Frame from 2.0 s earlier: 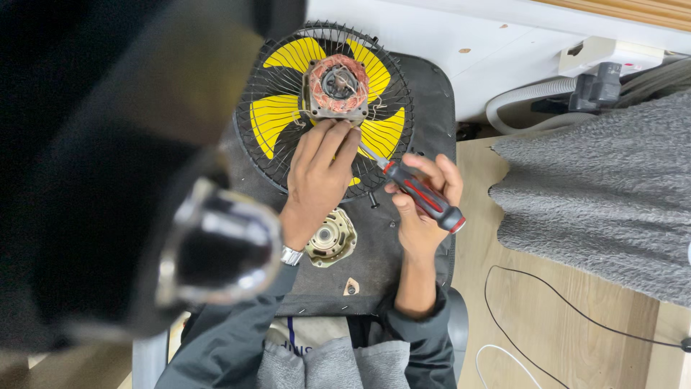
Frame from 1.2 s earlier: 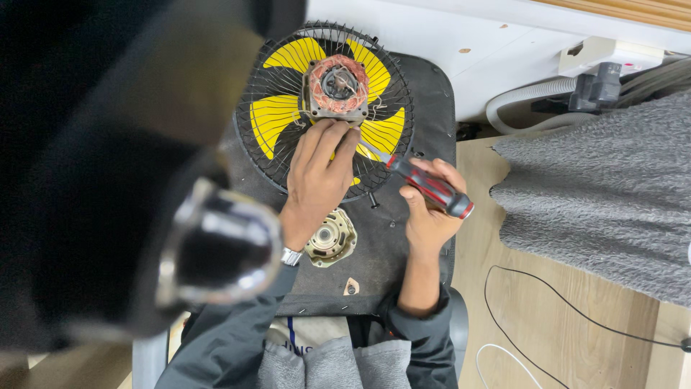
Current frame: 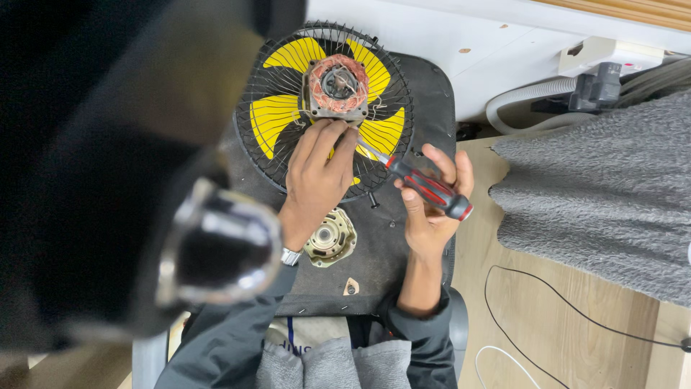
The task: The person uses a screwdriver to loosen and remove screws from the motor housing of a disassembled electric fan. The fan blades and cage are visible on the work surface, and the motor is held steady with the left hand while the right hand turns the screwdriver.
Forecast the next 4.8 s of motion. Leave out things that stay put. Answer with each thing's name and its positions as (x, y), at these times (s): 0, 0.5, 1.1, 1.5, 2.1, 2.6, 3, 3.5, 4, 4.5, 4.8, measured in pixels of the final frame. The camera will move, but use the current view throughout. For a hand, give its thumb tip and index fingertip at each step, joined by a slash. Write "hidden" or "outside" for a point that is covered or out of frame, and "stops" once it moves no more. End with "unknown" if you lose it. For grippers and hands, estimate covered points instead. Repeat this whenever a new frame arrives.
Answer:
right hand: (406, 194)/(458, 161) (406, 200)/(449, 167) (396, 196)/(435, 171) (402, 195)/(466, 165) (400, 202)/(466, 172) (405, 200)/(467, 169) (405, 200)/(456, 170) (403, 202)/(460, 169) (405, 198)/(450, 170) (395, 198)/(445, 170) (403, 201)/(456, 173)

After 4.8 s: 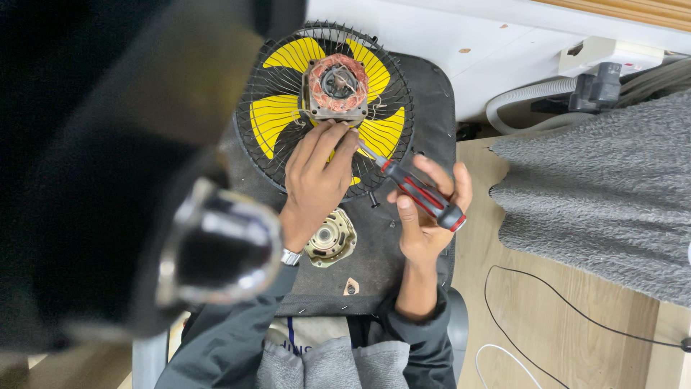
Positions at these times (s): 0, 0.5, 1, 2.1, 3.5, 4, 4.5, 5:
right hand: (403, 201)/(456, 173) (398, 203)/(450, 174) (399, 205)/(455, 177) (392, 195)/(452, 172) (406, 207)/(446, 169) (399, 203)/(463, 176) (392, 212)/(450, 181) (398, 204)/(450, 175)

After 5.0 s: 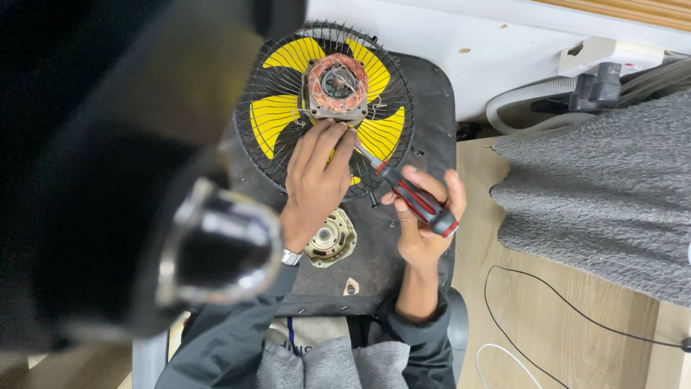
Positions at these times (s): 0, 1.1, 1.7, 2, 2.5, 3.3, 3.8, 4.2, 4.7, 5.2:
red and black screwdriver: (407, 192) (408, 187) (419, 154) (402, 166) (421, 166) (416, 174) (417, 175) (418, 172) (418, 170) (421, 176)
right hand: (398, 204)/(449, 175) (394, 196)/(436, 162) (410, 167)/(440, 135) (389, 179)/(417, 146) (424, 183)/(451, 149) (397, 187)/(458, 158) (405, 184)/(443, 154) (413, 188)/(465, 148) (413, 183)/(460, 150) (409, 191)/(455, 171)

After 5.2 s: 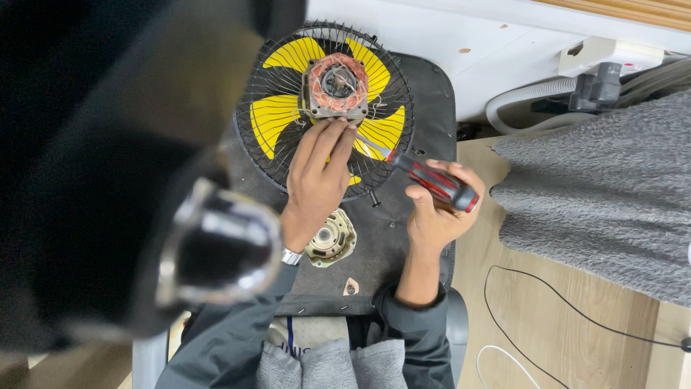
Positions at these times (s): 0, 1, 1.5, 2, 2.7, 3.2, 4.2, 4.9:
right hand: (409, 191)/(455, 171) (397, 190)/(445, 160) (400, 190)/(441, 158) (411, 192)/(444, 160) (420, 202)/(460, 160) (411, 199)/(447, 157) (403, 190)/(449, 156) (403, 203)/(460, 156)

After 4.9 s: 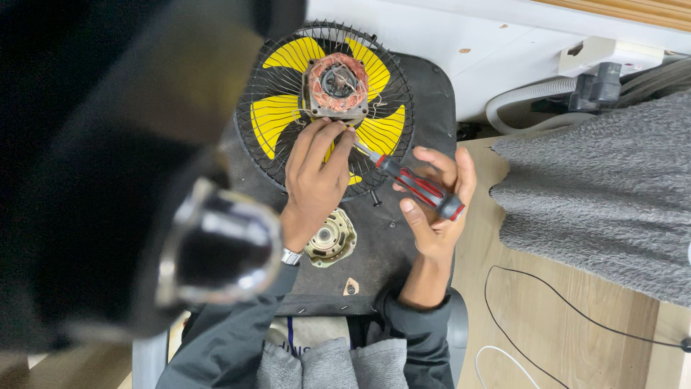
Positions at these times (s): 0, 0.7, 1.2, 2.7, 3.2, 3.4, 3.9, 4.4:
right hand: (403, 203)/(460, 156) (396, 193)/(449, 157) (411, 189)/(453, 160) (403, 191)/(446, 157) (405, 195)/(449, 159) (402, 184)/(446, 156) (396, 191)/(466, 161) (402, 187)/(454, 157)

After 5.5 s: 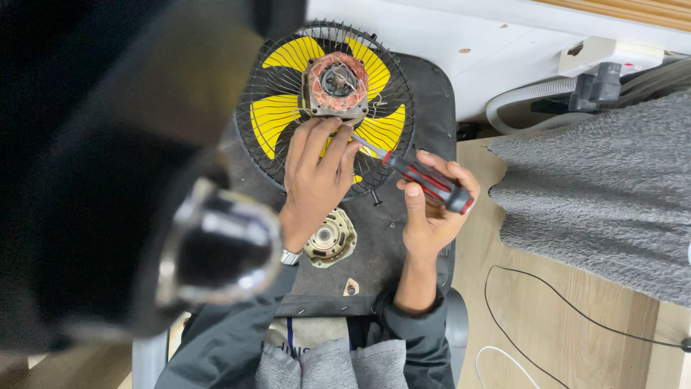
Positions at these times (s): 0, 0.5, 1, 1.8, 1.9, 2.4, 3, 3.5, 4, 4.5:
red and black screwdriver: (416, 175) (415, 179) (414, 182) (408, 185) (409, 183) (402, 191) (411, 178) stops
right hand: (410, 185)/(455, 165) (407, 190)/(454, 171) (404, 192)/(464, 159) (398, 205)/(432, 161) (397, 194)/(429, 162) (393, 215)/(418, 186) (401, 194)/(428, 165) (391, 187)/(422, 166) (407, 194)/(432, 167) (396, 190)/(425, 165)

